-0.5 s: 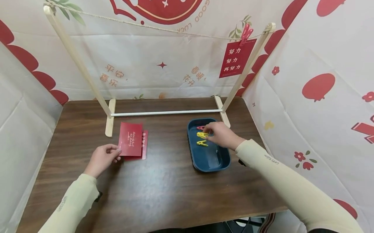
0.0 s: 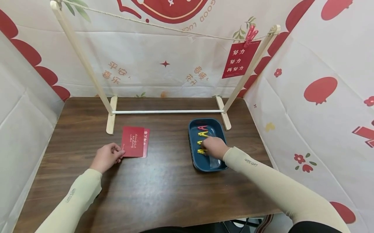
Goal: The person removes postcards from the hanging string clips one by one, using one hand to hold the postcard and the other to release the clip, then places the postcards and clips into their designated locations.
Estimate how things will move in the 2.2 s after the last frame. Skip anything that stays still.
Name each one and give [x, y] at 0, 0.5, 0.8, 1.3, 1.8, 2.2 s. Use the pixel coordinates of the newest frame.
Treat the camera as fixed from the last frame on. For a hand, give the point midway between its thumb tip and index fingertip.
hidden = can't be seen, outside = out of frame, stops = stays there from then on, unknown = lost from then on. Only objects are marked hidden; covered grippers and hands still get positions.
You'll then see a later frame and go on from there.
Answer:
red postcard with cursive script: [133, 142] [139, 142] [143, 144] [157, 148] stops
left hand: [129, 153] [131, 153] [132, 155] [143, 141] [190, 101] [220, 82]
right hand: [209, 153] [210, 152] [212, 152] [219, 135] [236, 85] [258, 25]

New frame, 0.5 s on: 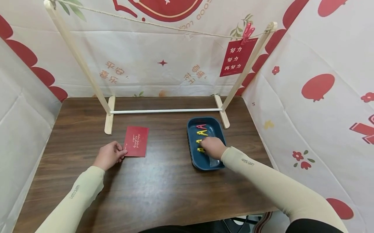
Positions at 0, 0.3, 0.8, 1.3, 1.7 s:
red postcard with cursive script: [136, 142] [140, 143] [153, 148] stops
left hand: [130, 153] [131, 154] [141, 140] [187, 100] [218, 81]
right hand: [209, 151] [211, 151] [217, 134] [233, 83] [255, 23]

